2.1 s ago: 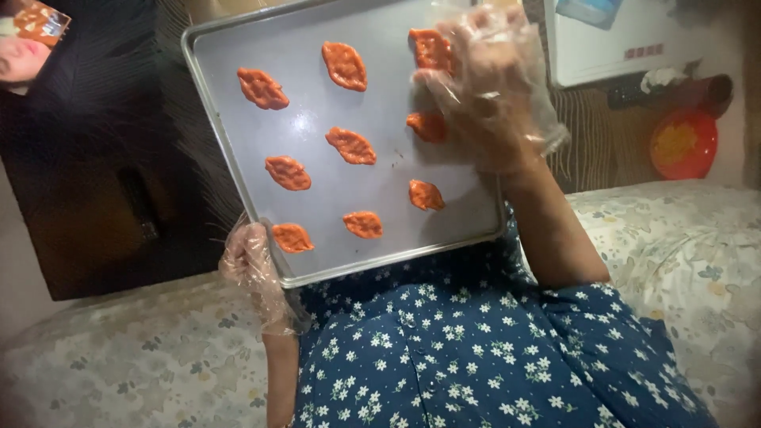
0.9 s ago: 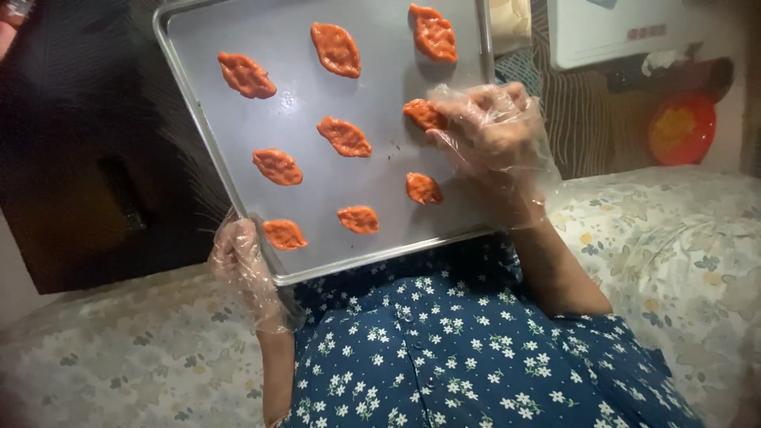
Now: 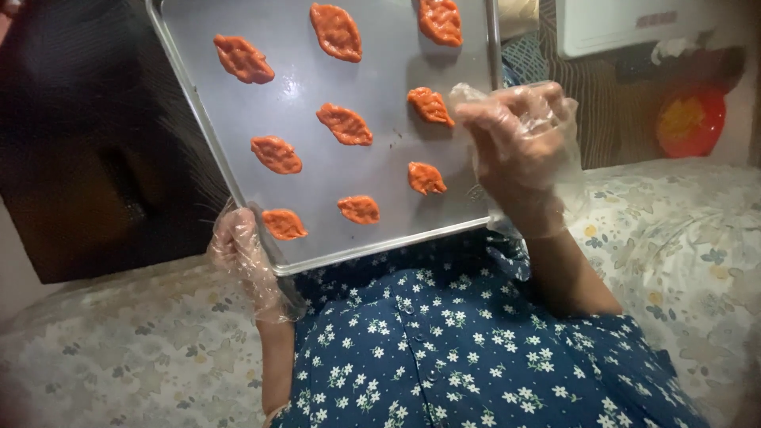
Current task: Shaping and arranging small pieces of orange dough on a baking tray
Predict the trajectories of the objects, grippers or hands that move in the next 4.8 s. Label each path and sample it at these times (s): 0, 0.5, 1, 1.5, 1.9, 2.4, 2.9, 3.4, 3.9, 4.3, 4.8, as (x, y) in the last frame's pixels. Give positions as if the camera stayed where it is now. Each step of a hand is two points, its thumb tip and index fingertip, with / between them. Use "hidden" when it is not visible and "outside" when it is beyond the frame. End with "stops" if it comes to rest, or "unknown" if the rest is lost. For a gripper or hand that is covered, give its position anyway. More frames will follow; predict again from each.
right hand: (455, 120)/(454, 120) (459, 98)/(432, 105) (457, 83)/(418, 89) (421, 90)/(426, 93) (407, 114)/(424, 95) (414, 87)/(430, 83) (458, 90)/(434, 93) (462, 106)/(431, 103) (448, 93)/(417, 104) (451, 116)/(436, 115) (498, 98)/(474, 97)

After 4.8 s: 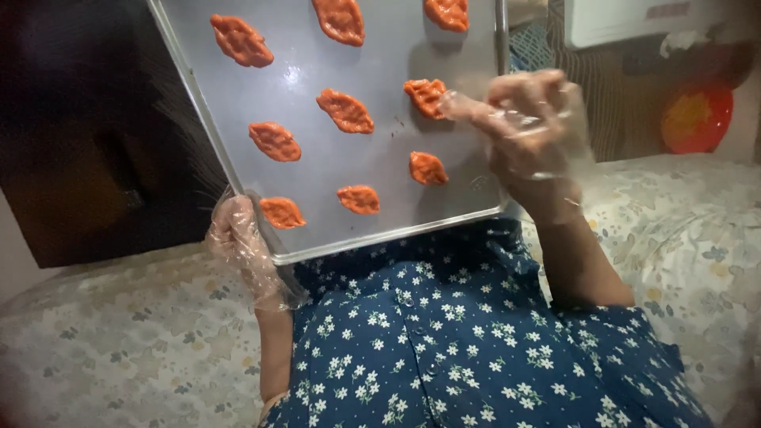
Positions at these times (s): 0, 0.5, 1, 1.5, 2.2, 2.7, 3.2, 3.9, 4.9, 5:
right hand: (505, 90)/(481, 88) (476, 99)/(453, 95) (456, 105)/(468, 105) (451, 95)/(434, 100) (455, 85)/(411, 95) (465, 83)/(429, 96) (473, 102)/(446, 103) (449, 95)/(461, 77) (461, 46)/(459, 62) (453, 56)/(462, 64)

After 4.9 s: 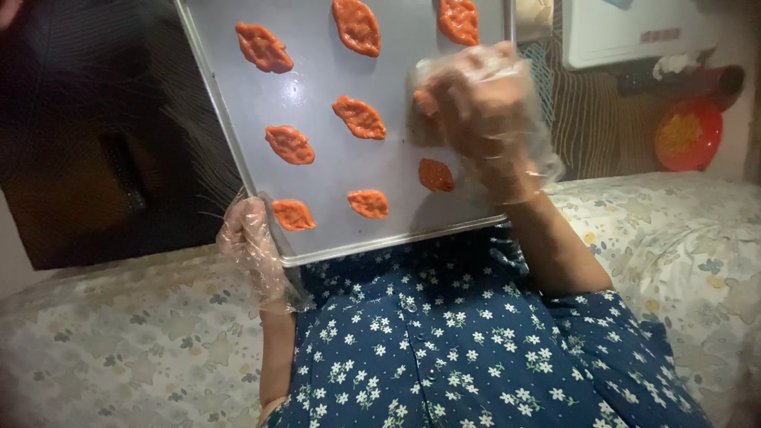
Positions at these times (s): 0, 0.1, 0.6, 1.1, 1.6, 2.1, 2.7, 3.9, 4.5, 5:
left hand: (256, 206)/(266, 218) (256, 206)/(266, 223) (254, 203)/(266, 219) (254, 205)/(263, 216) (254, 200)/(263, 207) (261, 207)/(267, 212) (259, 204)/(269, 211) (254, 185)/(262, 193) (249, 190)/(266, 204) (252, 190)/(267, 200)
right hand: (474, 56)/(472, 71) (467, 65)/(474, 73) (468, 114)/(449, 111) (478, 131)/(479, 122) (451, 112)/(480, 133) (472, 124)/(450, 131) (459, 110)/(447, 117) (456, 180)/(450, 188) (447, 154)/(427, 157) (442, 171)/(434, 177)

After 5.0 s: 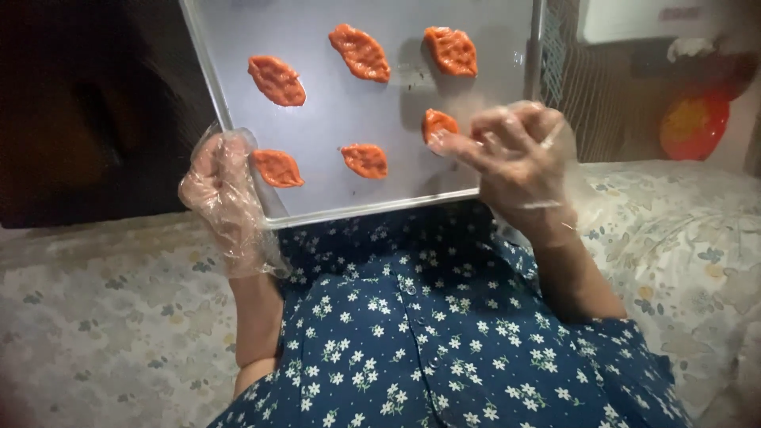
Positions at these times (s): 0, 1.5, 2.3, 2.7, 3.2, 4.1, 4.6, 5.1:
right hand: (450, 130)/(440, 136) (438, 150)/(471, 138) (476, 123)/(462, 135) (462, 102)/(438, 119) (462, 121)/(432, 125) (497, 148)/(463, 152) (487, 160)/(457, 158) (455, 146)/(465, 147)

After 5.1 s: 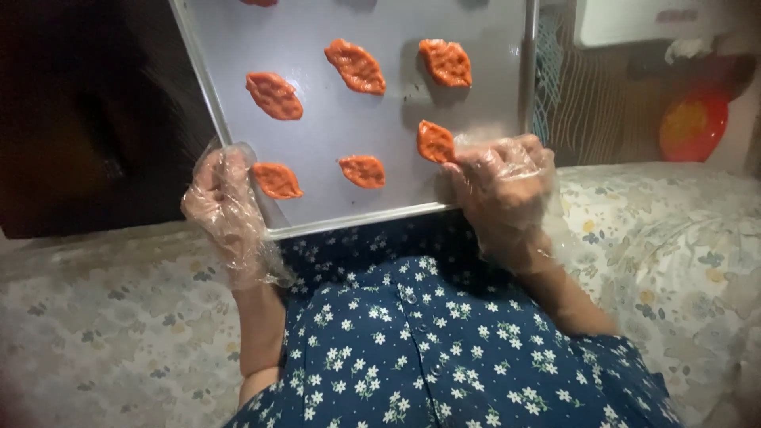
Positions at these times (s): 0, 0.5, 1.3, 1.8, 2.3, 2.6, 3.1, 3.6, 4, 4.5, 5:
left hand: (236, 152)/(243, 163) (238, 153)/(246, 162) (236, 154)/(250, 160) (237, 155)/(251, 162) (240, 156)/(253, 169) (251, 163)/(247, 152) (249, 162)/(259, 159) (256, 170)/(243, 159) (256, 165)/(249, 158) (250, 170)/(233, 153) (248, 170)/(236, 160)
right hand: (451, 157)/(462, 158) (465, 143)/(449, 149) (496, 141)/(501, 159) (451, 134)/(458, 150) (468, 132)/(446, 129) (395, 177)/(392, 143) (378, 183)/(369, 171) (388, 188)/(375, 194) (356, 174)/(336, 184) (368, 172)/(368, 174) (391, 183)/(359, 184)

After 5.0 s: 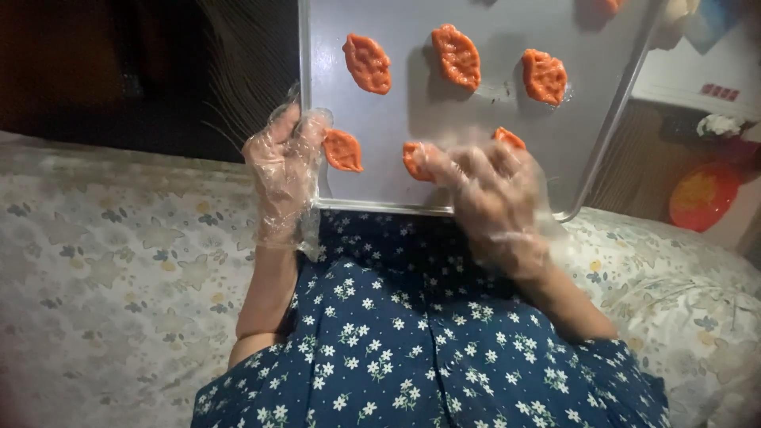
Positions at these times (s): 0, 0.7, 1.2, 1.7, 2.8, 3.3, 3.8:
left hand: (319, 122)/(314, 109) (319, 121)/(318, 119) (319, 118)/(321, 122) (318, 118)/(327, 132) (317, 117)/(327, 122) stops
right hand: (467, 175)/(432, 168) (462, 185)/(438, 186) (476, 175)/(427, 180) (511, 174)/(447, 172) (488, 78)/(496, 90) (449, 33)/(465, 61) (513, 24)/(486, 48)

